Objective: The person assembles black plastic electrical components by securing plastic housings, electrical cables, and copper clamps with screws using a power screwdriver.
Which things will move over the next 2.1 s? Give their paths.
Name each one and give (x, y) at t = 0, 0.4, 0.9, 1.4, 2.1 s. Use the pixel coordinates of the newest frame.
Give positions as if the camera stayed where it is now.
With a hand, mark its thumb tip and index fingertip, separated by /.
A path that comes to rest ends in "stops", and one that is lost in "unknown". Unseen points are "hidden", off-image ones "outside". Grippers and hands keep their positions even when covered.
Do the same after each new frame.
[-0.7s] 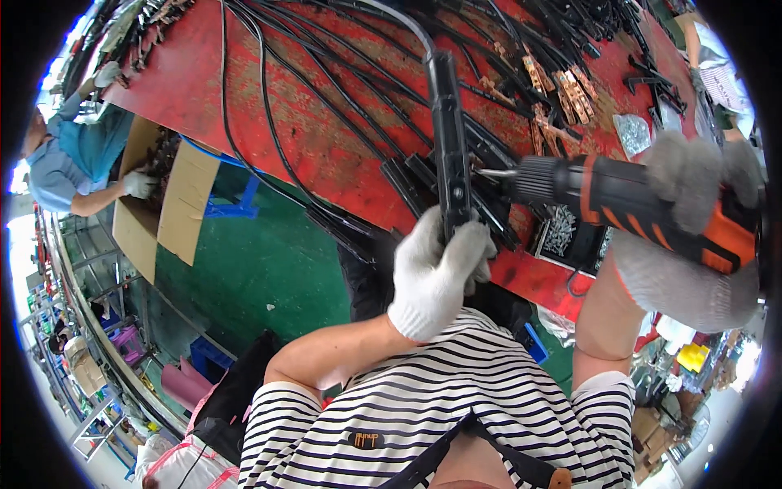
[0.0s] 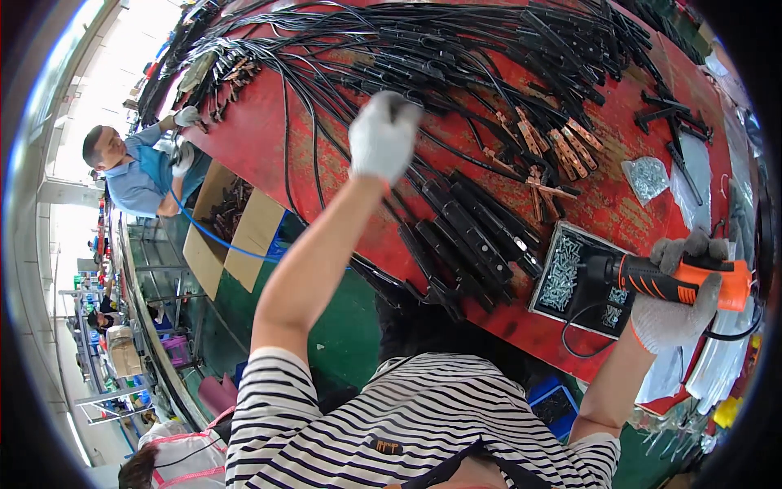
orange and black power screwdriver: (666, 280) (672, 287) (663, 239) (587, 217) (543, 218)
black plastic housing with cable: hidden hidden (371, 100) (377, 101) (428, 87)
left hand: (411, 112)/(403, 108) (349, 82)/(348, 74) (341, 71)/(337, 81) (341, 81)/(352, 82) (401, 65)/(418, 84)
right hand: (713, 286)/(715, 239) (715, 290)/(713, 253) (686, 234)/(676, 202) (570, 191)/(564, 186) (538, 206)/(514, 180)

